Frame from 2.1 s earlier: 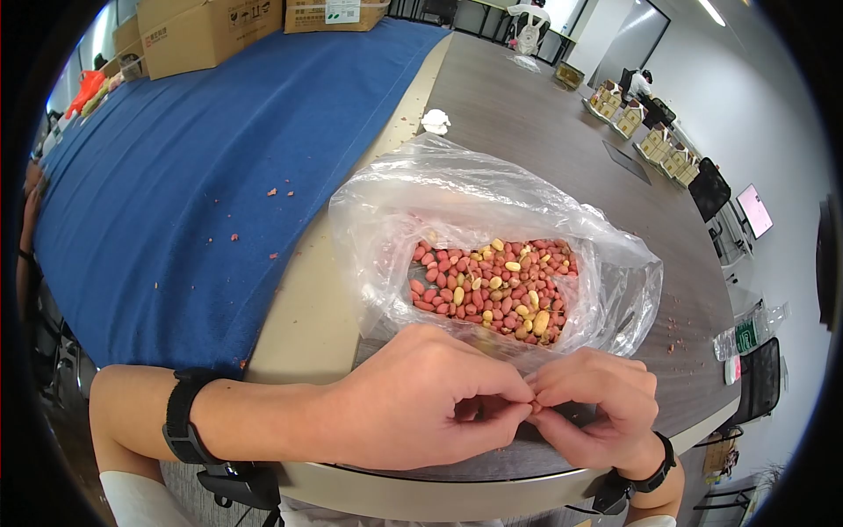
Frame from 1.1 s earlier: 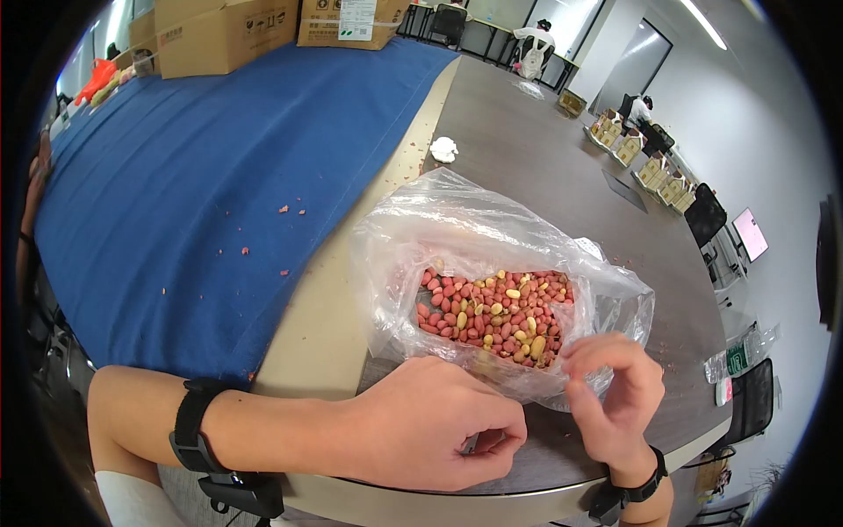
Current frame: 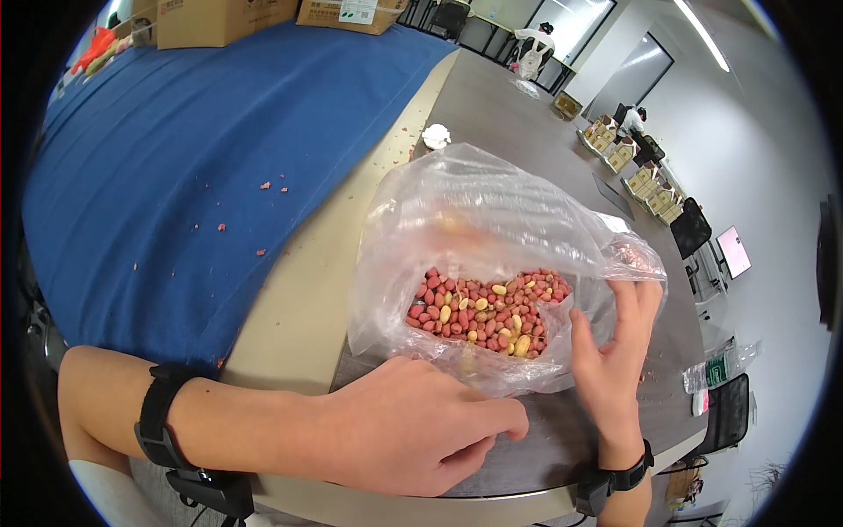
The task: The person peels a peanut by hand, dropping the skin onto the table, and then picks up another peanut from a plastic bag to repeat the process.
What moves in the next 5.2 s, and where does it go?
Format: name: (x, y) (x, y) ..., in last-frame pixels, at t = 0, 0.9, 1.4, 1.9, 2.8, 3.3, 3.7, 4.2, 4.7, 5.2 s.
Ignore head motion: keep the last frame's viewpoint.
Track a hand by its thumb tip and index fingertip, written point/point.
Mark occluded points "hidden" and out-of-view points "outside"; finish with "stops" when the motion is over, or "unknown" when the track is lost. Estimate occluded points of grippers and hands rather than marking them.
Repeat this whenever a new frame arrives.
red-skinned peanut: hidden hidden hidden (563, 324) (517, 407) (511, 406) (514, 410) (522, 413) (527, 426) (518, 422)
left hand: (476, 438)/(505, 429) (468, 443)/(507, 436) (467, 444)/(503, 439) (464, 439)/(493, 440) (498, 428)/(502, 407) (496, 417)/(505, 403) (496, 415)/(507, 406) (496, 416)/(512, 407) (505, 436)/(521, 418) (509, 438)/(511, 421)
right hand: (586, 311)/(600, 262) (561, 321)/(561, 286) (559, 330)/(558, 300) (565, 332)/(571, 317) (520, 408)/(529, 394) (513, 415)/(523, 401) (513, 417)/(525, 401) (511, 418)/(527, 399) (512, 424)/(533, 414) (513, 420)/(526, 411)

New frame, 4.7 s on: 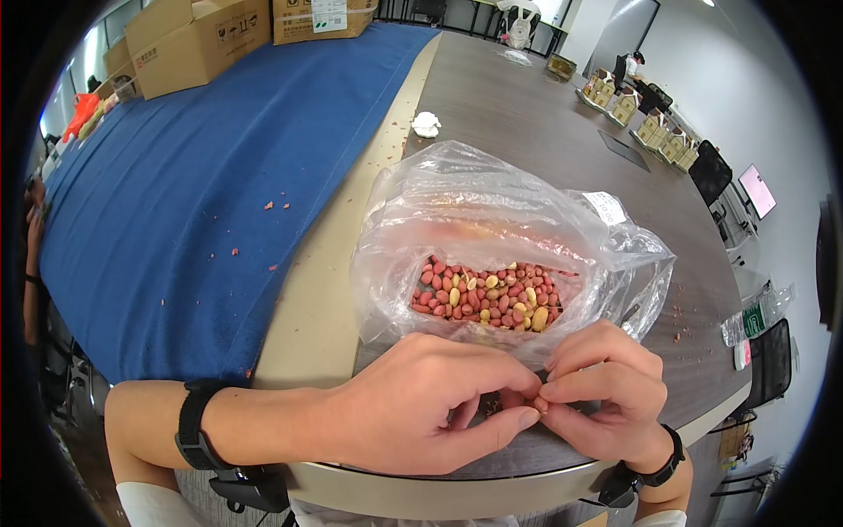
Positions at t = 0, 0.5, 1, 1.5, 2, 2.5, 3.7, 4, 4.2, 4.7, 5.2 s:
left hand: (518, 415)/(533, 395) (522, 417)/(523, 399) (519, 416)/(522, 406) (518, 417)/(519, 406) (518, 426)/(512, 417) (517, 424)/(513, 417) (516, 408)/(520, 403) (512, 416)/(515, 410) stops
right hand: (527, 402)/(544, 390) (529, 397)/(536, 388) (526, 401)/(534, 393) (526, 402)/(531, 395) (521, 411)/(526, 402) (526, 409)/(533, 395) (523, 401)/(536, 391) (522, 405)/(532, 397) stops

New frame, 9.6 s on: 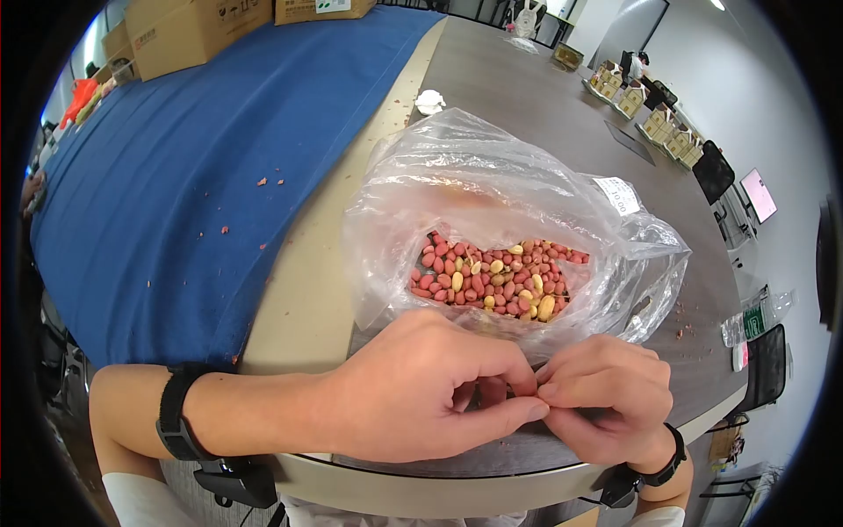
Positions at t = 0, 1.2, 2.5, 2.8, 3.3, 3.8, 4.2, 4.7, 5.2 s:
left hand: (527, 407)/(521, 397) (522, 407)/(519, 395) (518, 409)/(520, 397) (513, 407)/(521, 396) (521, 409)/(520, 395) (521, 408)/(532, 386) (515, 399)/(524, 384) (515, 395)/(528, 377) (512, 400)/(517, 387)
right hand: (535, 395)/(544, 388) (530, 398)/(540, 393) (529, 402)/(541, 393) (530, 401)/(542, 394) (533, 398)/(545, 391) (539, 405)/(547, 389) (532, 401)/(538, 386) (533, 393)/(543, 369) (526, 398)/(537, 376)

